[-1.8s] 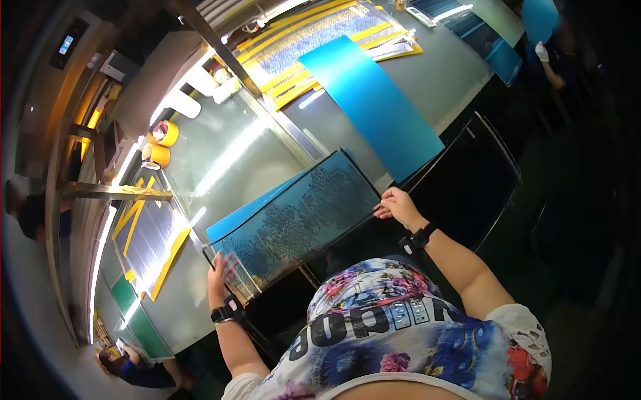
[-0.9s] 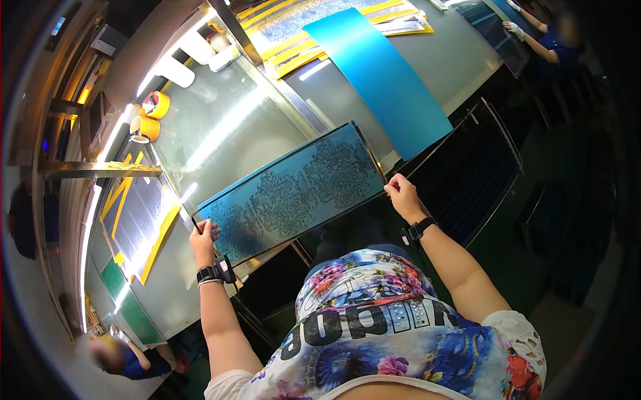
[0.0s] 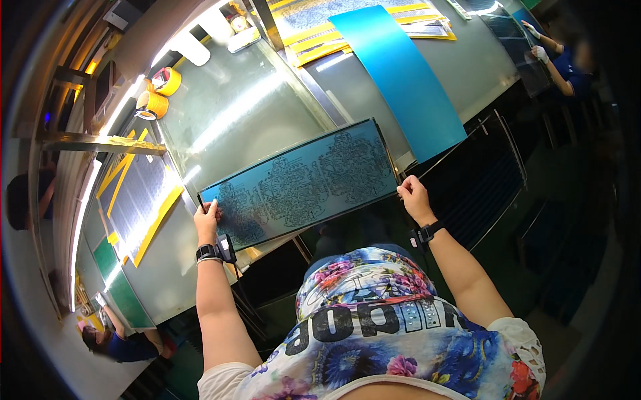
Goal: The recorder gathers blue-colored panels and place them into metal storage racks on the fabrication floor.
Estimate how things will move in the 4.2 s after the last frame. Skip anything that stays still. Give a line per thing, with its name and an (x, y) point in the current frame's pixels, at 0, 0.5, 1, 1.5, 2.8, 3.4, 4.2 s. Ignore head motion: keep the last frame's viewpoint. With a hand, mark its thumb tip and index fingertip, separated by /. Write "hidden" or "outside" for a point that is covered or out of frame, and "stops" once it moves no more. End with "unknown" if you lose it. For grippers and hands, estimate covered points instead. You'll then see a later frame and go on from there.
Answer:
left hand: (214, 201)/(214, 205) (213, 202)/(214, 205) (211, 204)/(213, 207) (212, 203)/(212, 207) (220, 202)/(207, 192) (228, 206)/(210, 198) (258, 262)/(235, 260)
right hand: (400, 187)/(405, 188) (401, 187)/(405, 190) (401, 189)/(405, 191) (400, 188)/(406, 189) (391, 164)/(382, 143) (377, 133)/(372, 113) (401, 169)/(402, 175)

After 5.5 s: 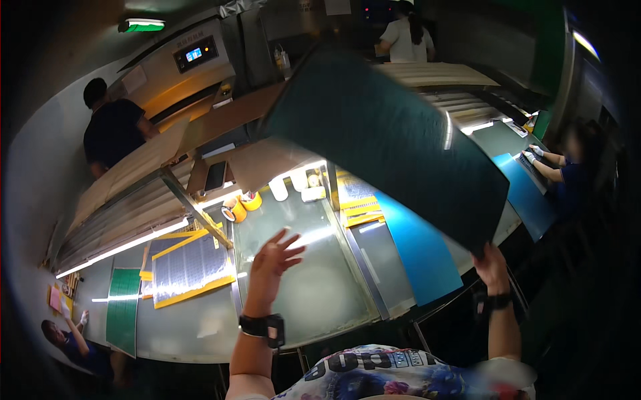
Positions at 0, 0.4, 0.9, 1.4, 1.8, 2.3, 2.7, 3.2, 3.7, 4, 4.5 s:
blue panel with patterned film: (391, 145) (405, 86) hidden hidden hidden hidden hidden hidden hidden hidden hidden
plain blue panel: (423, 250) (423, 250) (416, 242) (406, 259) (335, 319) (245, 394) (255, 397) (264, 391) (265, 395) stops
left hand: (273, 250)/(285, 236) (320, 304)/(324, 301) (341, 323)/(344, 325) (363, 318)/(374, 319) (342, 376)/(344, 366) outside outside outside outside outside outside
right hand: (487, 240)/(479, 234) (424, 110)/(418, 108) (454, 264)/(462, 267) (442, 289)/(434, 287) (404, 358)/(400, 356) outside (284, 395)/(284, 391) (291, 391)/(291, 388) (292, 394)/(292, 390) stops

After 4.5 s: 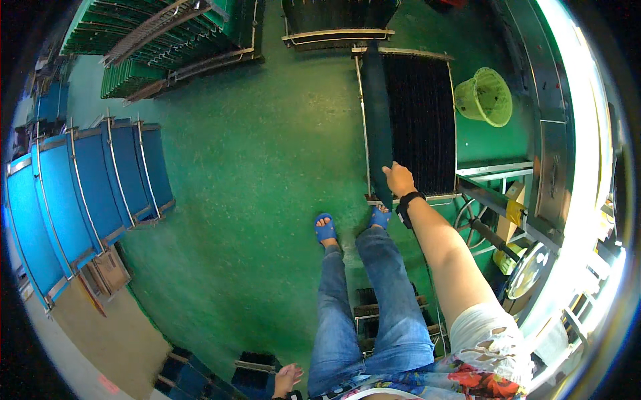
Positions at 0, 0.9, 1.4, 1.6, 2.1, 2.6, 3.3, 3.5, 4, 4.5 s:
left hand: (289, 367)/(292, 366) (285, 363)/(287, 360) (294, 365)/(297, 363) (295, 363)/(297, 361) (299, 364)/(301, 362) (297, 364)/(299, 360) (306, 369)/(306, 365) (314, 364)/(314, 361) (304, 359)/(306, 360) (292, 361)/(287, 351)
right hand: (384, 168)/(393, 167) (377, 171)/(388, 151) (380, 162)/(383, 144) (374, 164)/(378, 146) (375, 149)/(385, 133) (370, 152)/(376, 131) (381, 144)/(385, 117) (378, 140)/(383, 117) (413, 191)/(416, 191) (409, 217)/(409, 206)

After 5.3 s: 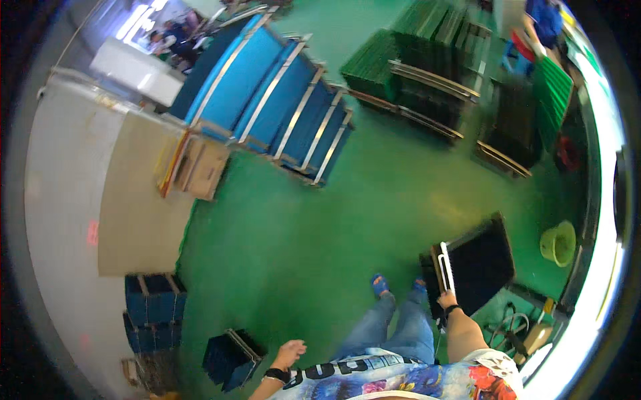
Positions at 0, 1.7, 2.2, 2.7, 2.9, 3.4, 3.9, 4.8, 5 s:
slotted metal panel rack: (473, 268) (300, 234) (255, 206) (255, 185) (248, 165) (226, 130) (210, 116) (216, 103) (222, 105)
left hand: (298, 346)/(302, 345) (163, 186)/(166, 186) (168, 150)/(169, 154) (203, 71)/(206, 72) (208, 64)/(211, 64) (234, 32)/(235, 33) (240, 49)/(245, 50) (240, 50)/(248, 54) (241, 48)/(243, 52)
right hand: (438, 296)/(440, 297) (278, 243)/(279, 243) (239, 205)/(241, 207) (240, 185)/(240, 187) (234, 165)/(235, 167) (220, 116)/(223, 123) (208, 99)/(207, 103) (216, 82)/(215, 87) (220, 88)/(222, 89)

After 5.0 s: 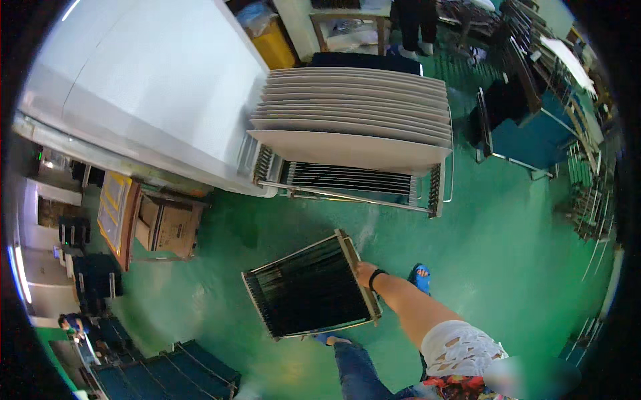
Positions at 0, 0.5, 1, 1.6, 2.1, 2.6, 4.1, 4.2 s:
slotted metal panel rack: (311, 286) (327, 288) (327, 288) (341, 282) (352, 257) (339, 242) stops
left hand: outside (297, 393)/(299, 389) (273, 364)/(288, 362) (304, 340)/(320, 327) (296, 296)/(315, 293) (331, 335)/(329, 334) (262, 395)/(260, 393) (264, 393)/(261, 392)
right hand: (363, 281)/(365, 278) (431, 290)/(433, 290) (434, 281)/(432, 277) (406, 251)/(408, 255) (428, 253)/(427, 256) (475, 303)/(476, 301) (291, 237)/(296, 234) (261, 232)/(265, 231)

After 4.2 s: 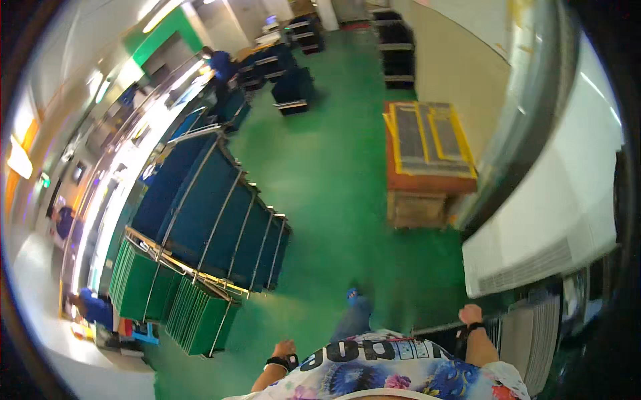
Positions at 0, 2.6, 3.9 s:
left hand: (296, 348)/(294, 344) (262, 172)/(266, 175) (184, 192)/(188, 194)
right hand: (460, 316)/(460, 318) (210, 137)/(211, 138) (173, 154)/(174, 156)

